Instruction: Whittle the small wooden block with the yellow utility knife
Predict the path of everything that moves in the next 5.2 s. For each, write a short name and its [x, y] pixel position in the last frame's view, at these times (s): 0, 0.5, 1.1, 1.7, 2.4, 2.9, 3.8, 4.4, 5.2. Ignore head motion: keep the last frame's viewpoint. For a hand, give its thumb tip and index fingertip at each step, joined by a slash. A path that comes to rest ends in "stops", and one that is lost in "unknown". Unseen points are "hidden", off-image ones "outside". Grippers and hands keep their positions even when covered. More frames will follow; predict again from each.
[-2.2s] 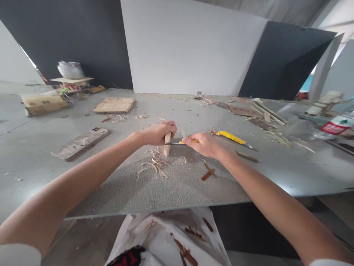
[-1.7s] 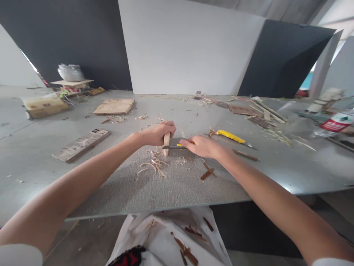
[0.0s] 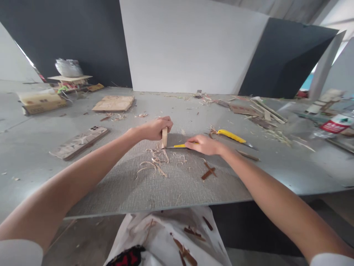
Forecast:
yellow utility knife with black slider: [181, 146] [183, 141] [182, 144] [187, 142] [182, 143] [185, 146] [185, 140] [188, 141] [186, 147]
left hand: [161, 133]/[167, 134] [162, 134]/[166, 134] [162, 134]/[167, 134] [162, 134]/[167, 134] [167, 139]/[172, 139] [166, 138]/[171, 138] [168, 139]/[172, 139] [167, 139]/[171, 139] [165, 137]/[171, 138]
right hand: [185, 144]/[192, 151] [188, 134]/[197, 145] [188, 139]/[192, 147] [193, 138]/[202, 145] [188, 135]/[193, 143] [189, 139]/[195, 146] [187, 130]/[192, 142] [190, 132]/[196, 143] [192, 137]/[198, 148]

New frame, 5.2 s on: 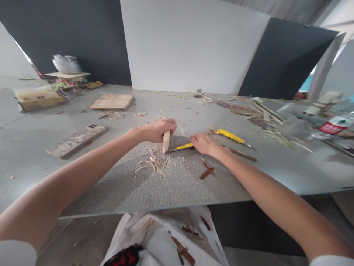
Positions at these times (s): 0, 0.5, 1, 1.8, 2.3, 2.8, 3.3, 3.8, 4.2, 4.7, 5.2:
small wooden block: [166, 140] [168, 139] [166, 137] [153, 123] [151, 121] [155, 127] [155, 132] [170, 124] [151, 132] [155, 134] [157, 133]
yellow utility knife with black slider: [185, 146] [185, 141] [184, 144] [192, 121] [194, 117] [200, 111] [190, 101] [198, 108] [186, 118] [180, 131] [178, 130]
left hand: [164, 136]/[170, 137] [164, 135]/[169, 134] [162, 133]/[168, 133] [157, 129]/[156, 124] [156, 126]/[156, 122] [158, 126]/[159, 127] [167, 124]/[170, 139] [160, 126]/[172, 127] [145, 125]/[152, 125] [149, 127]/[158, 128] [150, 126]/[159, 125]
right hand: [191, 137]/[197, 147] [187, 141]/[199, 146] [187, 142]/[193, 149] [198, 124]/[188, 126] [197, 127]/[193, 126] [199, 122]/[204, 129] [178, 119]/[186, 119] [183, 116]/[192, 118] [190, 118]/[187, 125] [186, 132]/[185, 139] [184, 132]/[177, 129]

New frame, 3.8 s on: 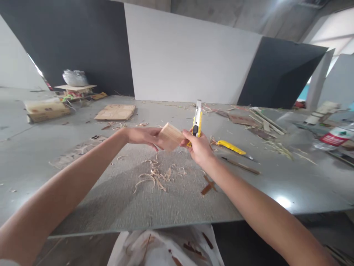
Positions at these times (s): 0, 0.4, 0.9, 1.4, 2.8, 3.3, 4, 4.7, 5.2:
small wooden block: [170, 137] [152, 144] [155, 146] [157, 145] [158, 143] [159, 143] [160, 144] [158, 142] [159, 141]
yellow utility knife with black slider: [197, 122] [185, 131] [180, 144] [177, 143] [180, 139] [180, 139] [179, 140] [178, 145] [177, 149]
left hand: [160, 140]/[172, 140] [146, 138]/[152, 137] [149, 139]/[158, 140] [151, 138]/[159, 137] [151, 138]/[158, 135] stops
right hand: [182, 130]/[191, 131] [189, 131]/[186, 137] [186, 145]/[184, 151] [183, 145]/[176, 142] [187, 140]/[180, 139] [186, 142]/[180, 141] [185, 141]/[180, 139] [183, 147]/[179, 146] [181, 150]/[178, 149]

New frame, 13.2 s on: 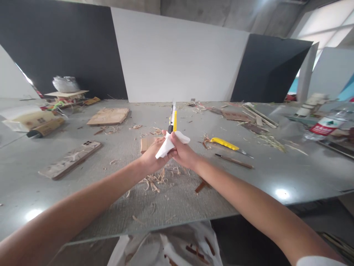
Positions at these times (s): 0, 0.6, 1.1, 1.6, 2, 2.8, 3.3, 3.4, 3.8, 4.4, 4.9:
yellow utility knife with black slider: [174, 121] [183, 129] [180, 130] [169, 123] [155, 123] [154, 120] [162, 130] [162, 131] [160, 131] [151, 126] [168, 134]
white paper tissue: [169, 145] [171, 145] [174, 146] [170, 148] [169, 141] [173, 139] [182, 134] [180, 133] [176, 131] [168, 132] [176, 143]
left hand: [172, 138]/[174, 140] [172, 149]/[171, 143] [167, 149]/[174, 148] [172, 144]/[167, 128] [165, 129]/[175, 128] [155, 117]/[160, 116] [160, 126]/[165, 122] [163, 129]/[170, 127] [166, 133]/[171, 130] [161, 126]/[162, 126] [175, 142]/[177, 141]
right hand: [172, 134]/[160, 134] [171, 133]/[168, 138] [172, 131]/[168, 138] [170, 132]/[161, 143] [171, 130]/[164, 141] [173, 135]/[174, 131] [178, 137]/[173, 135] [180, 130]/[174, 134] [177, 133]/[175, 126] [169, 140]/[164, 138] [169, 150]/[167, 142]

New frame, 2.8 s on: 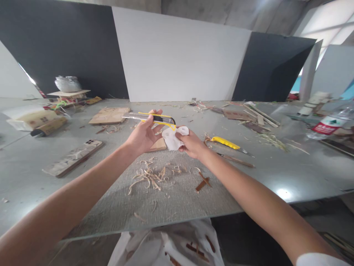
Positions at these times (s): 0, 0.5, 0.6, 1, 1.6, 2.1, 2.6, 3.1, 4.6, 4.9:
yellow utility knife with black slider: [155, 119] [163, 129] [163, 130] [161, 129] [152, 125] [170, 133] [176, 130] [186, 122] [172, 128] [181, 124]
white paper tissue: [174, 137] [183, 132] [181, 131] [177, 129] [169, 130] [177, 142] [181, 140] [188, 136] [177, 145] [188, 136]
left hand: [156, 116]/[161, 115] [161, 124]/[166, 121] [164, 128]/[171, 125] [167, 132]/[172, 129] [162, 125]/[163, 125] [176, 140]/[178, 140] [167, 139]/[167, 131] [158, 151]/[158, 144] [166, 142]/[167, 133] [154, 154]/[157, 137]
right hand: [174, 134]/[175, 129] [179, 136]/[174, 134] [181, 129]/[175, 133] [178, 131]/[176, 125] [170, 139]/[165, 137] [170, 148]/[168, 140] [170, 141]/[171, 143] [178, 135]/[185, 137] [169, 140]/[173, 143] [180, 134]/[188, 136]

